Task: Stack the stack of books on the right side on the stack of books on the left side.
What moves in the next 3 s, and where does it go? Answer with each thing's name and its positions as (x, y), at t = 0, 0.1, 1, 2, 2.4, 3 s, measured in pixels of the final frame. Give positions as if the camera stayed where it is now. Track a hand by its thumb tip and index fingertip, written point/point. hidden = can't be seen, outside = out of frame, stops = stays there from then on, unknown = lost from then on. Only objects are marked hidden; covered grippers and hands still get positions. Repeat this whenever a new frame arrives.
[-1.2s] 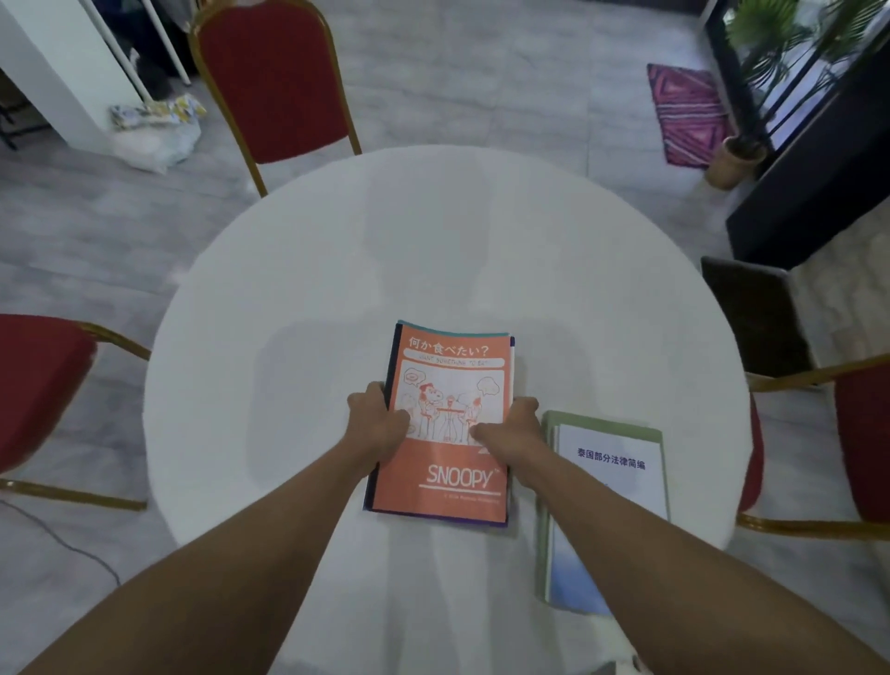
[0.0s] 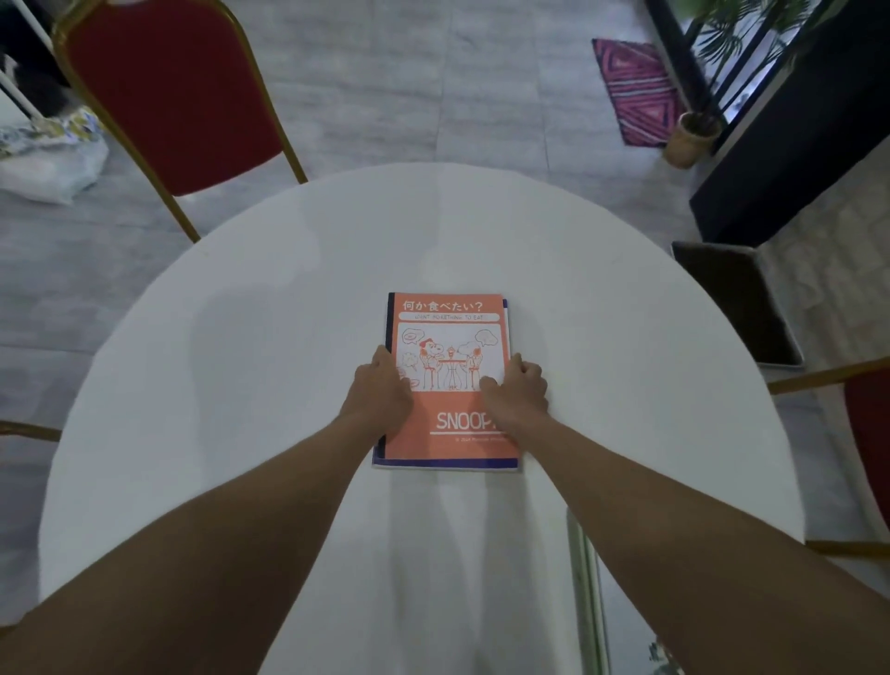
book stack with blue and white cover: (633, 626) (633, 626) (652, 632) (524, 474) (454, 385) (449, 376)
left hand: (407, 376)/(391, 363) (410, 377)/(394, 358) (626, 607)/(566, 577) (493, 461)/(466, 442) (420, 361)/(399, 357) (418, 352)/(407, 339)
right hand: (487, 374)/(515, 355) (493, 376)/(522, 359) (690, 582)/(723, 555) (567, 468)/(584, 453) (484, 371)/(505, 367) (468, 357)/(517, 339)

